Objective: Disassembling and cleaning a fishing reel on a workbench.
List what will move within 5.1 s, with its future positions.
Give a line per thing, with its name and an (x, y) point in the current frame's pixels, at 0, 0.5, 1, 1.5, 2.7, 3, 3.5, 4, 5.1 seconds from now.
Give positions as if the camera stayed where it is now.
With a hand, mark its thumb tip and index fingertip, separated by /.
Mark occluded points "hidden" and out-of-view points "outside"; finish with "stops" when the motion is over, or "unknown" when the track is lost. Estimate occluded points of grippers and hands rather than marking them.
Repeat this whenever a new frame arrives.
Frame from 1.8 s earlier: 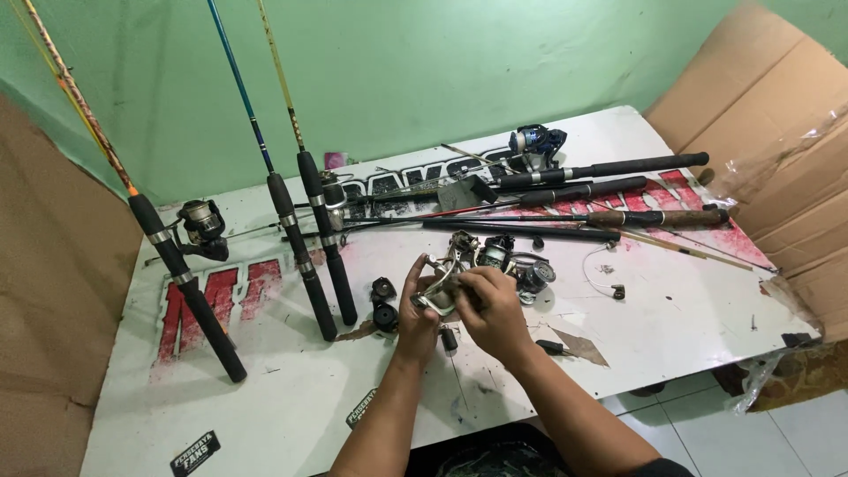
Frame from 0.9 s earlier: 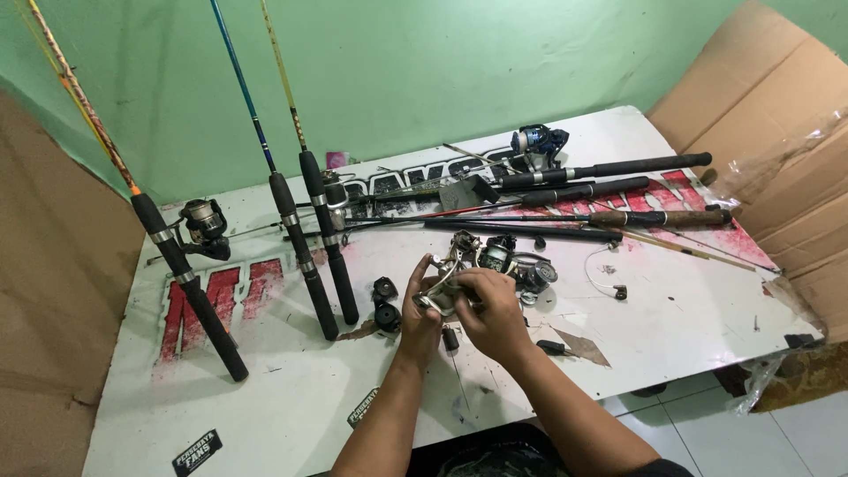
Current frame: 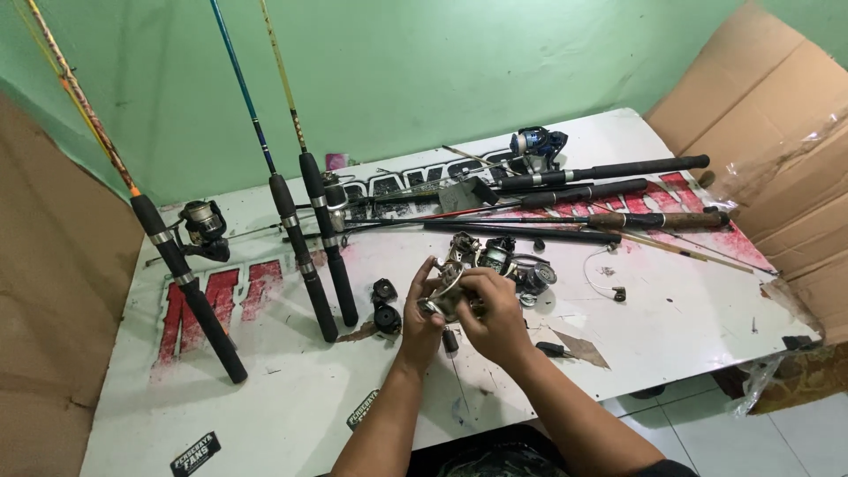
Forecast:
left hand: (436, 325)/(430, 259) (433, 319)/(425, 259) (431, 321)/(425, 259) (430, 322)/(427, 259) (430, 324)/(422, 261) (432, 323)/(421, 259) (433, 323)/(424, 259) (437, 321)/(420, 257) (440, 330)/(414, 266)
right hand: (459, 298)/(457, 288) (460, 308)/(456, 293) (457, 303)/(453, 290) (458, 307)/(455, 295) (455, 308)/(453, 296) (455, 305)/(454, 294) (456, 314)/(452, 301) (458, 317)/(453, 306) (464, 314)/(458, 304)

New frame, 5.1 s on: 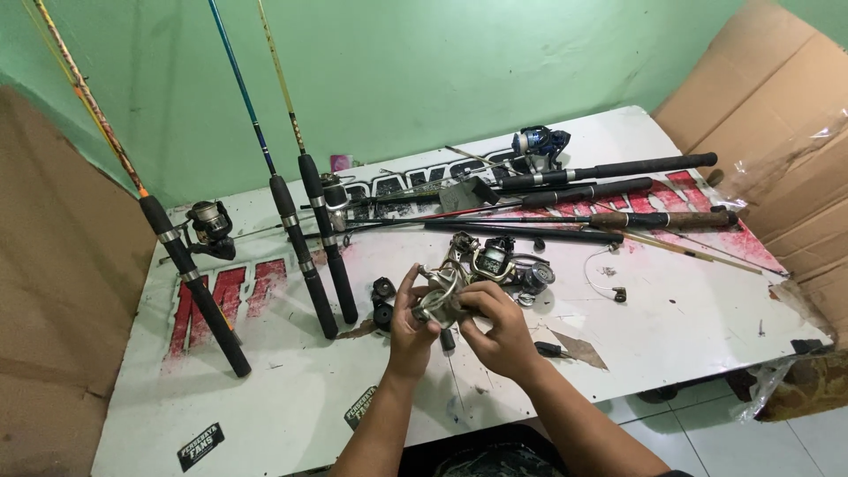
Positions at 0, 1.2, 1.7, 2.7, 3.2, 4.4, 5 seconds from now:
gray piece of sandpaper: (454, 306) (445, 312) (444, 312) (446, 309) (446, 313) (469, 294) (459, 326)
left hand: (435, 330)/(413, 268) (434, 333)/(413, 272) (433, 335)/(416, 273) (436, 327)/(414, 266) (433, 328)/(411, 268) (409, 286)/(417, 266) (451, 315)/(422, 270)
right hand: (461, 315)/(454, 305) (446, 302)/(445, 296) (445, 311)/(445, 304) (442, 319)/(440, 314) (448, 312)/(445, 310) (491, 278)/(482, 259) (450, 308)/(452, 273)

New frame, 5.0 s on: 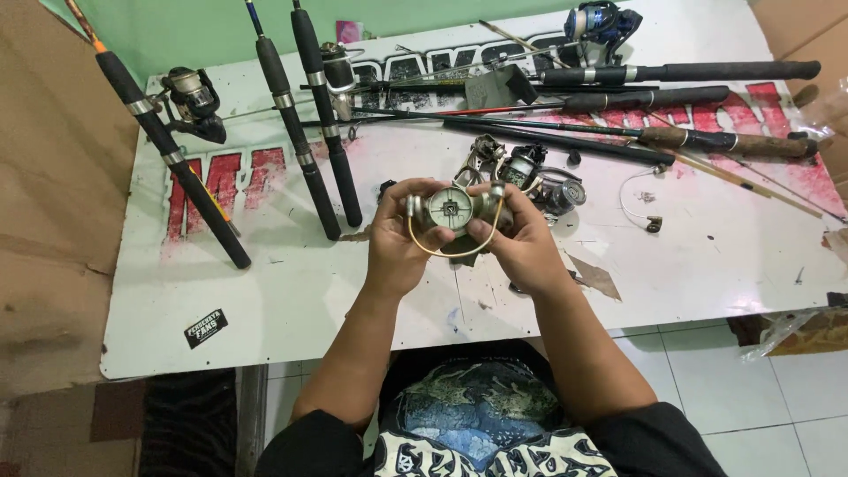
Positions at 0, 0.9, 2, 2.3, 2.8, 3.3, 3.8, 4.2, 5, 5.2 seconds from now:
silver reel rotor with bail wire: (452, 211) (439, 209) (427, 209) stops
gray piece of sandpaper: (466, 248) (471, 241) (449, 226) (446, 225) (443, 214) (443, 212) (446, 216) (441, 212) stops
left hand: (459, 236)/(431, 180) (377, 174)/(425, 165) (431, 219)/(424, 173) (422, 229)/(426, 178) (419, 228)/(425, 178) (427, 232)/(430, 178) (424, 235)/(432, 179) (421, 237)/(429, 183) (422, 236)/(425, 179) (415, 234)/(425, 179)
right hand: (460, 227)/(466, 186) (443, 234)/(459, 213) (435, 246)/(431, 214) (439, 255)/(427, 219) (440, 263)/(422, 222) (444, 256)/(429, 219) (447, 257)/(435, 214) (441, 260)/(424, 226) (443, 260)/(426, 223) (437, 263)/(419, 231)

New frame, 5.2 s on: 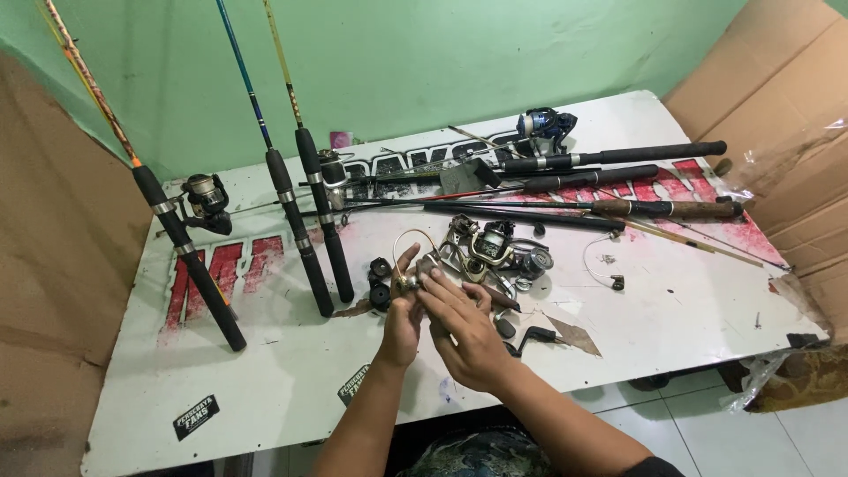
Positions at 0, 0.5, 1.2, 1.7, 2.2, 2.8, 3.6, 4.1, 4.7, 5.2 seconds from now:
right hand: (433, 322)/(416, 291) (435, 325)/(418, 294) (440, 318)/(424, 283) (442, 316)/(426, 279) (442, 314)/(428, 278) (443, 317)/(427, 281) (439, 317)/(422, 291) stops

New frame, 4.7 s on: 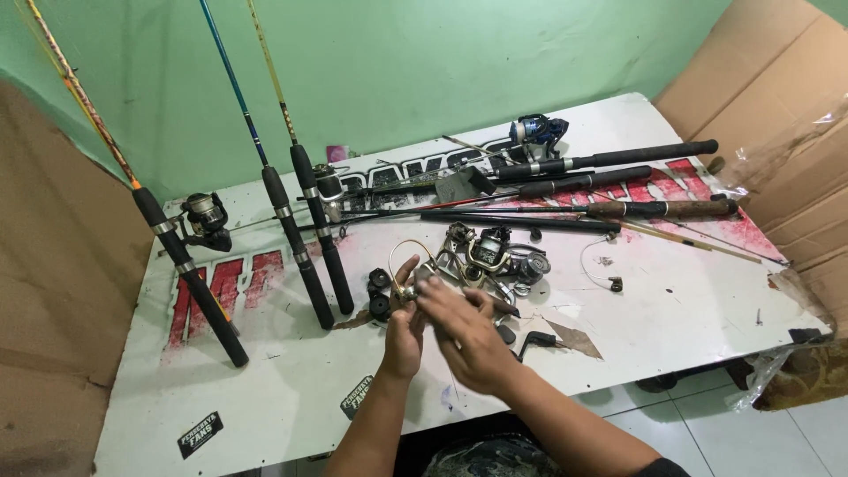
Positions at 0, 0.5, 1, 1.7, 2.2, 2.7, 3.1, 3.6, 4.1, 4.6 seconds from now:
silver reel rotor with bail wire: (415, 286) (417, 284) (418, 284) (418, 289) (417, 290) (438, 280) (433, 285) (433, 286) (429, 293) (422, 298)
gray piece of sandpaper: (427, 278) (428, 277) (429, 277) (434, 279) (441, 276) (464, 294) (458, 294) (468, 298) (471, 304) (465, 286)
left hand: (415, 304)/(415, 258) (418, 301)/(420, 256) (407, 301)/(419, 259) (416, 302)/(418, 258) (404, 303)/(408, 258) (445, 314)/(413, 257) (444, 319)/(407, 263) (446, 309)/(410, 261) (438, 306)/(420, 271) (412, 290)/(407, 291)
right hand: (436, 329)/(416, 299) (435, 327)/(415, 296) (434, 331)/(416, 302) (436, 327)/(420, 291) (466, 311)/(453, 282) (454, 298)/(450, 283) (455, 305)/(445, 286) (448, 307)/(445, 287) (441, 313)/(447, 297) (458, 309)/(463, 276)

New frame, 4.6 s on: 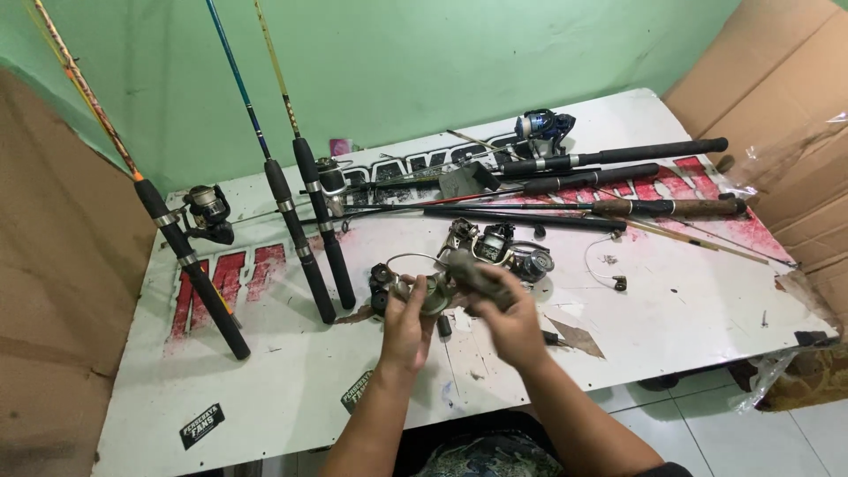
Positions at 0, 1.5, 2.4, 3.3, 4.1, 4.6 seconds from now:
left hand: (417, 281)/(412, 282) (452, 316)/(434, 271) (441, 300)/(426, 270) (446, 303)/(422, 270) stops
right hand: (463, 300)/(469, 267) (465, 288)/(465, 276) (456, 289)/(456, 286) (455, 285)/(456, 279) (461, 291)/(454, 286) (462, 296)/(454, 287)

